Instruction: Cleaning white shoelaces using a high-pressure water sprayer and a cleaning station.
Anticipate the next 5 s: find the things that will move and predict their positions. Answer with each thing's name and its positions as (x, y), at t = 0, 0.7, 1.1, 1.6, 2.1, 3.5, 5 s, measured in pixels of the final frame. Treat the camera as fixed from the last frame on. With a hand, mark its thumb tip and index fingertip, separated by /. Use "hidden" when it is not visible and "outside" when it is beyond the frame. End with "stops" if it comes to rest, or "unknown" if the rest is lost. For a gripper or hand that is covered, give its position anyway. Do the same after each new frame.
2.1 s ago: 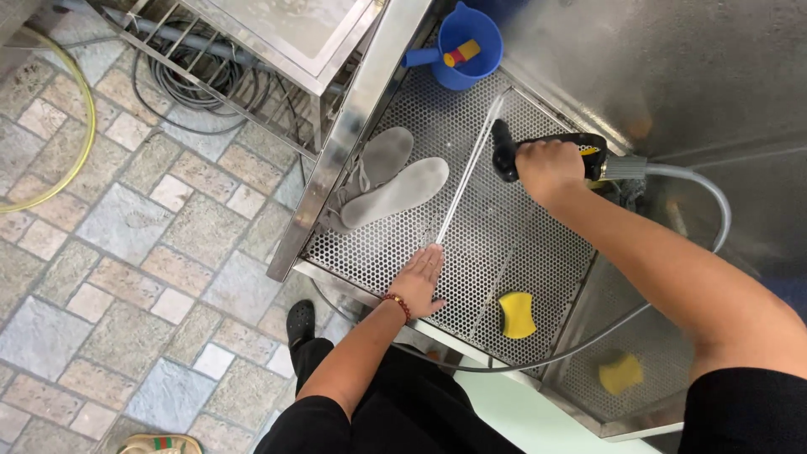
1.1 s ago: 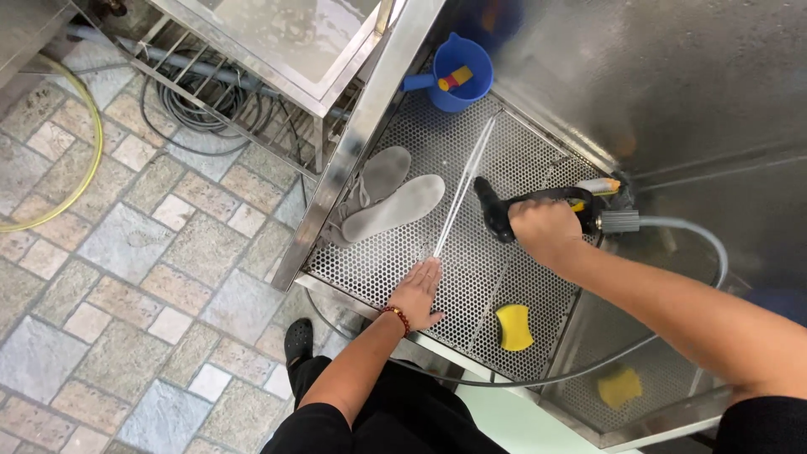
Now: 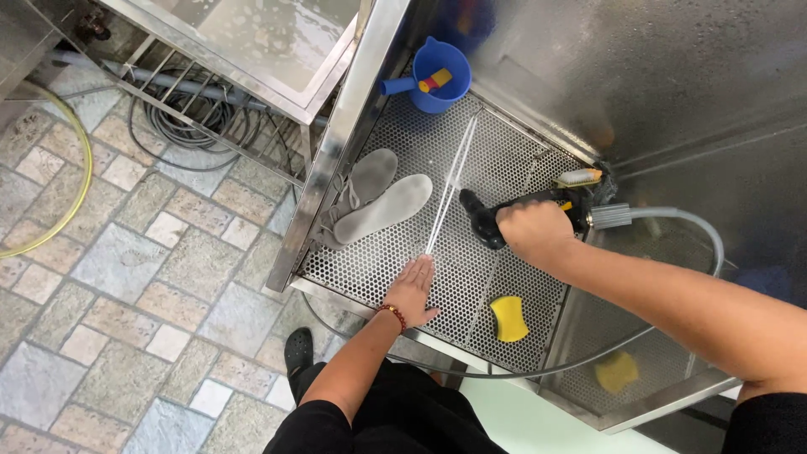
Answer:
black and yellow spray gun: (523, 212) (544, 159) (539, 182) (520, 258) (535, 254) (531, 200) (556, 303)
left hand: (437, 310)/(429, 264) (436, 307)/(428, 261) (431, 305)/(425, 262) (422, 297)/(426, 266) (421, 302)/(424, 271) (412, 306)/(418, 276) (387, 298)/(400, 292)
right hand: (515, 225)/(519, 223) (530, 174)/(536, 174) (524, 204)/(529, 199) (519, 266)/(523, 263) (532, 279)/(537, 275) (518, 215)/(522, 214) (571, 335)/(570, 318)

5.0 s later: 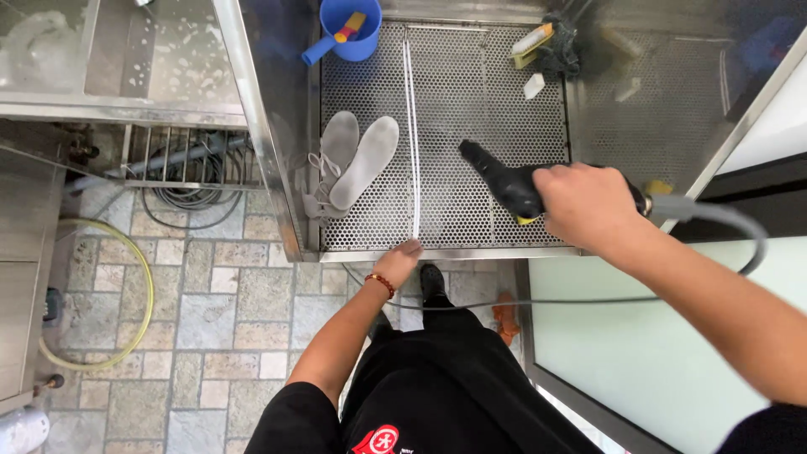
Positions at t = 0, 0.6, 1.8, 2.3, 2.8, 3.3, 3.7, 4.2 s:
black and yellow spray gun: (530, 188) (538, 215) (529, 198) (538, 223) (538, 224) (536, 218) (534, 213) (528, 215)
white shoelace: (414, 141) (418, 117) (327, 45) (418, 33) (425, 66) (365, 180) (359, 189) (345, 221)
left hand: (412, 259)/(420, 249) (432, 209)/(435, 205) (190, 100)/(190, 100) (436, 39)/(425, 28) (434, 95)/(425, 90) (366, 185)/(361, 192) (351, 141)/(341, 152) (339, 218)/(341, 211)
right hand: (556, 209)/(548, 194) (578, 238)/(573, 213) (573, 216)/(574, 190) (577, 238)/(583, 209) (575, 235)/(580, 207) (575, 226)/(577, 206) (571, 225)/(571, 198) (563, 227)/(565, 200)

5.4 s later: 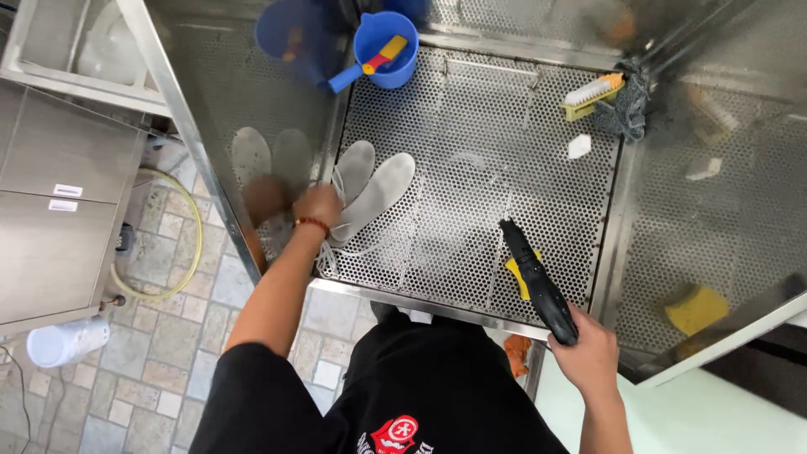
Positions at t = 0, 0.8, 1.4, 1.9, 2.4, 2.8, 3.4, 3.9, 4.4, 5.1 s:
black and yellow spray gun: (540, 285) (574, 174) (505, 208) stops
white shoelace: (335, 189) (388, 77) (501, 5) (468, 0) (461, 27) (474, 57) (495, 54) (515, 42) (510, 39) (496, 52)
small white sponge block: (579, 146) (579, 146) (464, 107) (412, 68) stops
left hand: (333, 203)/(330, 204) (367, 30)/(372, 41) outside outside (327, 46)/(329, 50) (372, 57)/(376, 58) (416, 115)/(418, 116) (472, 127)/(471, 107) (489, 100)/(491, 99) (480, 121)/(479, 114)
right hand: (553, 334)/(565, 299) (559, 207)/(588, 197) (486, 122)/(468, 107) (498, 56)/(494, 57) (546, 3)/outside (515, 44)/(513, 54) (533, 64)/(535, 64) (506, 116)/(505, 108) (530, 41)/(539, 49) (526, 47)/(531, 53)

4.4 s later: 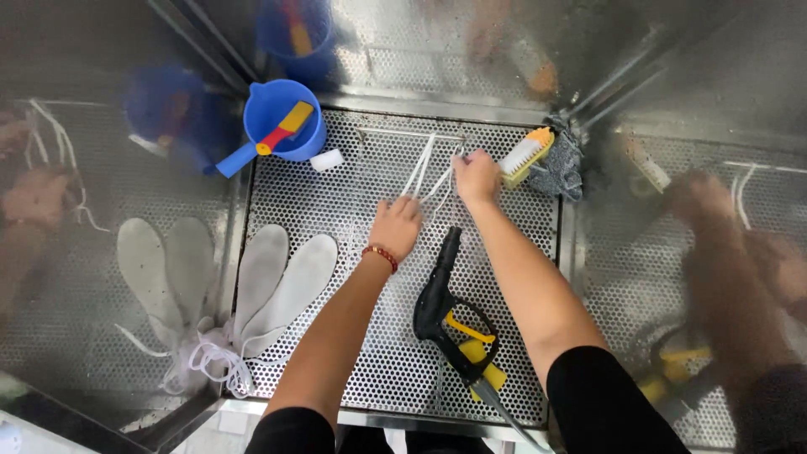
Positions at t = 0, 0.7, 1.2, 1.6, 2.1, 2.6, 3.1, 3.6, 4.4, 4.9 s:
white shoelace: (427, 166) (415, 179) (412, 207) (436, 230) (429, 287) (423, 300) (419, 314) (412, 324) (411, 336) (416, 320)
left hand: (415, 226)/(418, 220) (405, 254)/(404, 247) (375, 280)/(370, 284) (357, 340)/(356, 339) (349, 382)/(350, 372) (365, 380)/(371, 373) (359, 388)/(361, 377) (372, 423)/(372, 409) (368, 447)/(370, 436) (369, 446)/(367, 441)
right hand: (453, 157)/(465, 162) (453, 153)/(459, 158) (455, 219)/(458, 223) (451, 302)/(451, 296) (424, 389)/(418, 384) (391, 425)/(391, 429) (413, 437)/(412, 417) (374, 451)/(370, 448) (377, 440)/(369, 443) (372, 432)/(365, 439)

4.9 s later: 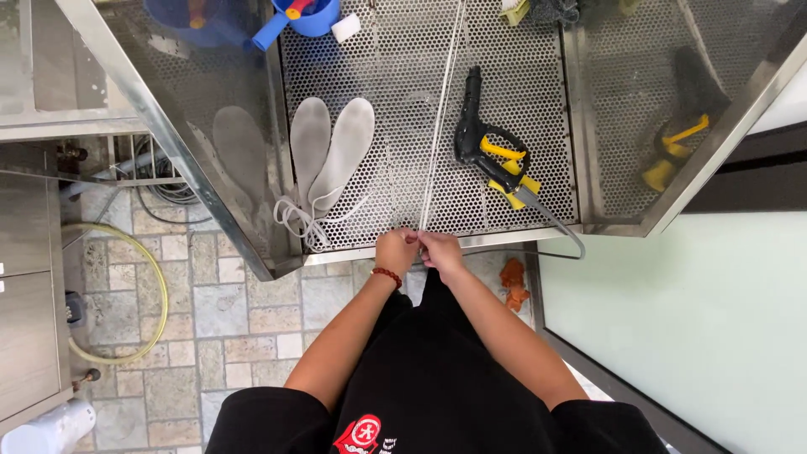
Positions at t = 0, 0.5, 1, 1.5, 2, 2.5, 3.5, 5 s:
black and yellow spray gun: (480, 141) (480, 141) (480, 141) (480, 141) (480, 141) (480, 141) (489, 123) (475, 253)
white shoelace: (440, 120) (447, 106) (434, 133) (440, 125) (439, 119) (446, 110) (447, 102) (438, 126)
left hand: (420, 238)/(418, 237) (417, 230)/(416, 224) (447, 53)/(446, 41) (456, 49)/(454, 46) (438, 145)/(432, 153) (428, 215)/(426, 225) (430, 228)/(422, 238) (423, 244)/(426, 258)
right hand: (420, 232)/(415, 242) (426, 231)/(426, 241) (416, 244)/(422, 248) (419, 243)/(427, 248) (424, 240)/(428, 245) (421, 233)/(425, 241) (501, 165)/(508, 133) (482, 273)/(483, 270)

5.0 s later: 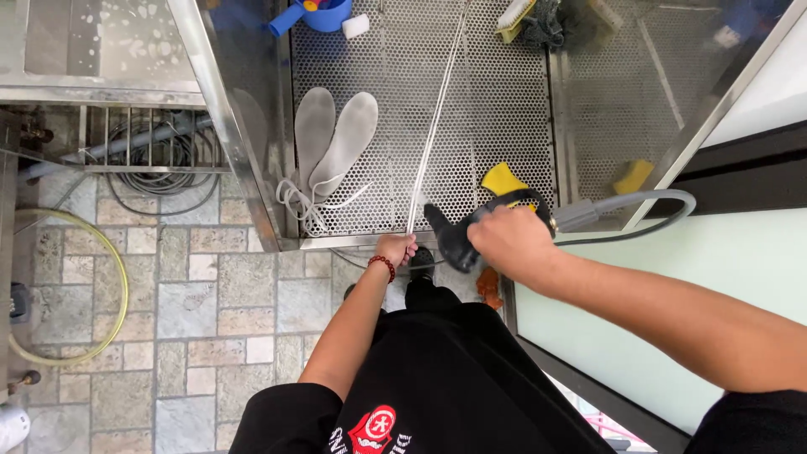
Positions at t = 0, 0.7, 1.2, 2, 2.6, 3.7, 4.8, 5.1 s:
black and yellow spray gun: (479, 227) (482, 202) (485, 194) (484, 164) (481, 146) (496, 92) (497, 75) (499, 71)
left hand: (413, 234)/(415, 248) (410, 236)/(412, 251) (409, 241)/(410, 254) (407, 241)/(409, 255) (406, 238)/(408, 253) (405, 243)/(406, 258) stops
right hand: (490, 240)/(491, 238) (493, 218)/(495, 215) (497, 211)/(495, 208) (489, 180)/(491, 180) (485, 159)/(490, 155) (500, 107)/(503, 100) (511, 89)/(512, 81) (509, 85)/(512, 82)

